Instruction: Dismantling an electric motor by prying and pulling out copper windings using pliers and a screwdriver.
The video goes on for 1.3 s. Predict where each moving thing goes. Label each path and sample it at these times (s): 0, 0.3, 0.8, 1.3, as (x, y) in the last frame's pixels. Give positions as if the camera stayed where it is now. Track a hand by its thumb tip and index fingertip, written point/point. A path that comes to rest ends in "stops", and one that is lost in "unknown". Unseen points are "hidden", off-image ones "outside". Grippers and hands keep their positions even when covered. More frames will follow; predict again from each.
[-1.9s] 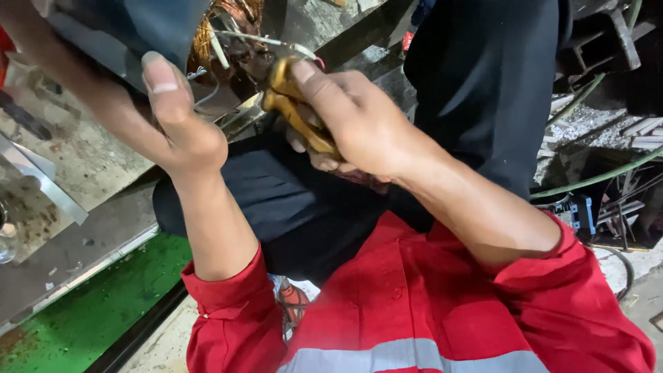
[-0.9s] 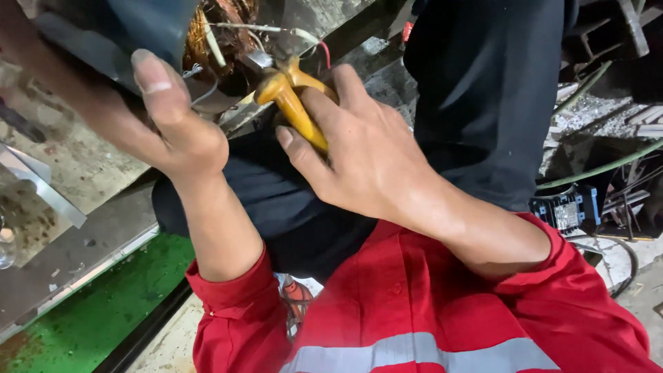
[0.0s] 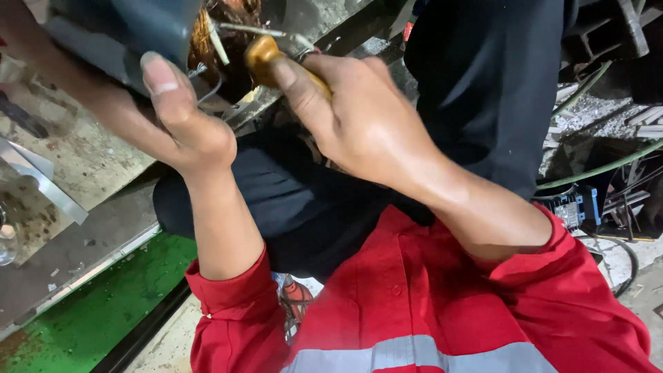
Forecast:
yellow-handled pliers: (265, 60) (269, 72) (286, 76) (283, 61)
right hand: (278, 68)/(318, 112) (314, 53)/(260, 71) (310, 104)/(319, 114) (276, 106)/(319, 89)

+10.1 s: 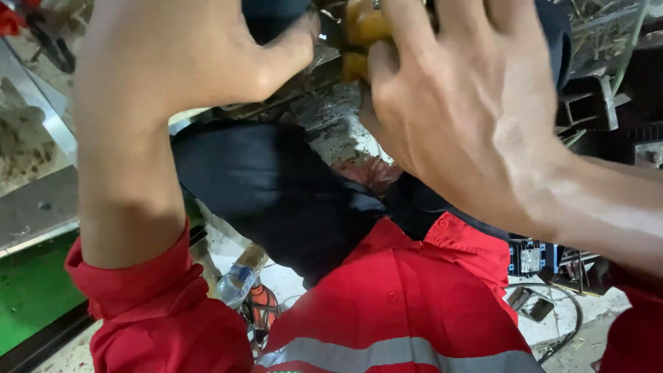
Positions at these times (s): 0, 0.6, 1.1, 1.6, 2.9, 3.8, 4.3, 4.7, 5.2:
yellow-handled pliers: (360, 44) (355, 35) (354, 14) (345, 40) (369, 82) (355, 105) (340, 91) (342, 85) (346, 85)
blue-gray motor housing with copper windings: (275, 21) outside outside outside outside outside outside outside outside
right hand: (397, 61)/(412, 60) (415, 26)/(452, 57) (418, 78)/(445, 55) (387, 82)/(422, 64) (364, 121)/(399, 114) (347, 154)/(360, 135) (318, 138)/(351, 112) (322, 108)/(359, 91) (376, 68)/(378, 121)

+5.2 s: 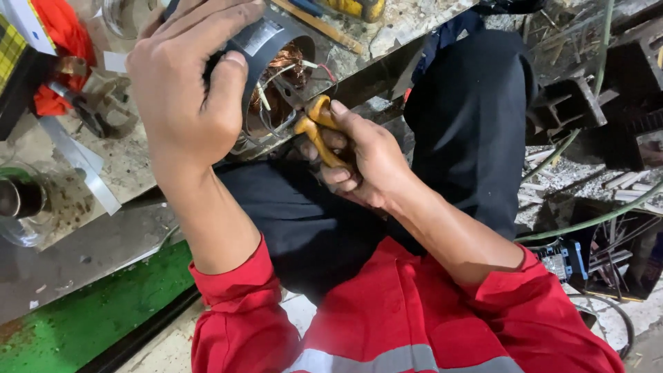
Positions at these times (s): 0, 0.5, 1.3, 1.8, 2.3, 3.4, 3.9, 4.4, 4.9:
yellow-handled pliers: (313, 118) (307, 112) (307, 108) (307, 104) (309, 98) (300, 90) (303, 110) (304, 102) (300, 105)
blue-gray motor housing with copper windings: (256, 58) (256, 57) (256, 55) (265, 48) (264, 52) (262, 49) (260, 56) (254, 57) (252, 58)
left hand: (237, 52)/(261, 8) (240, 54)/(267, 9) (232, 50)/(258, 8) (233, 34)/(239, 54) (234, 39)/outside (219, 32)/(254, 41) (220, 42)/(263, 6) (216, 42)/(253, 15) unknown
right hand: (335, 101)/(344, 143) (295, 134)/(325, 126) (300, 162)/(325, 68) (302, 132)/(328, 86) (332, 82)/(308, 112) (299, 103)/(329, 112) (333, 98)/(288, 125) (316, 133)/(330, 77) (296, 127)/(307, 121)

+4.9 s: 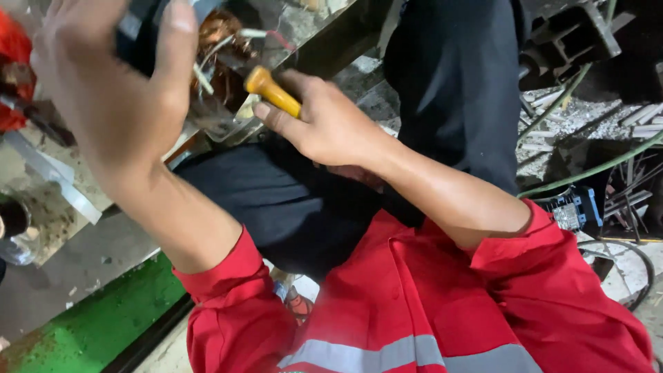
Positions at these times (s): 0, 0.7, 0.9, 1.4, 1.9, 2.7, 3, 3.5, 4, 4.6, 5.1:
yellow-handled pliers: (261, 83) (270, 92) (268, 89) (261, 82) (279, 70) (293, 87) (284, 70) (277, 79) (257, 62) (266, 76) (257, 75)
blue-gray motor housing with copper windings: (184, 36) (184, 37) (177, 37) (182, 37) (175, 29) stops
right hand: (259, 110)/(273, 100) (283, 103)/(294, 64) (282, 136)/(298, 91) (277, 122)/(285, 53) (292, 99)/(306, 104) (297, 119)/(334, 112) (289, 100)/(315, 95) (277, 115)/(312, 95) (269, 70)/(306, 106) (265, 117)/(295, 93) (254, 97)/(282, 108)

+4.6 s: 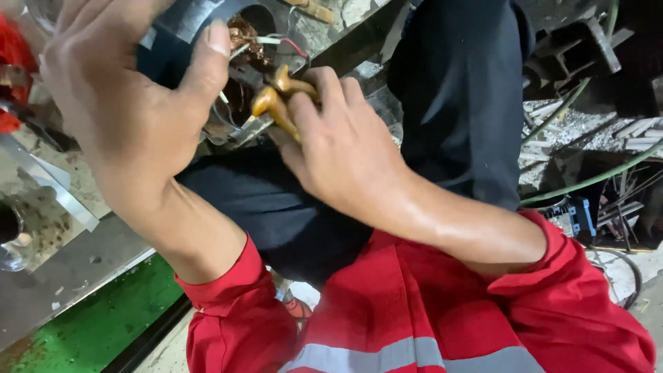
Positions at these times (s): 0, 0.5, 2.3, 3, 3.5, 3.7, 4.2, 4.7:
yellow-handled pliers: (275, 92) (266, 94) (305, 105) (293, 116) (277, 108) (280, 104) (276, 108) (275, 108)
blue-gray motor housing with copper windings: (189, 44) (187, 48) (182, 55) (181, 59) (186, 58) (180, 57) (177, 60) (189, 54)
right hand: (273, 134)/(303, 110) (264, 116)/(290, 125) (317, 126)/(326, 134) (289, 156)/(321, 142) (272, 134)/(302, 123) (294, 89)/(315, 143) (285, 123)/(304, 147) (266, 137)/(301, 126)

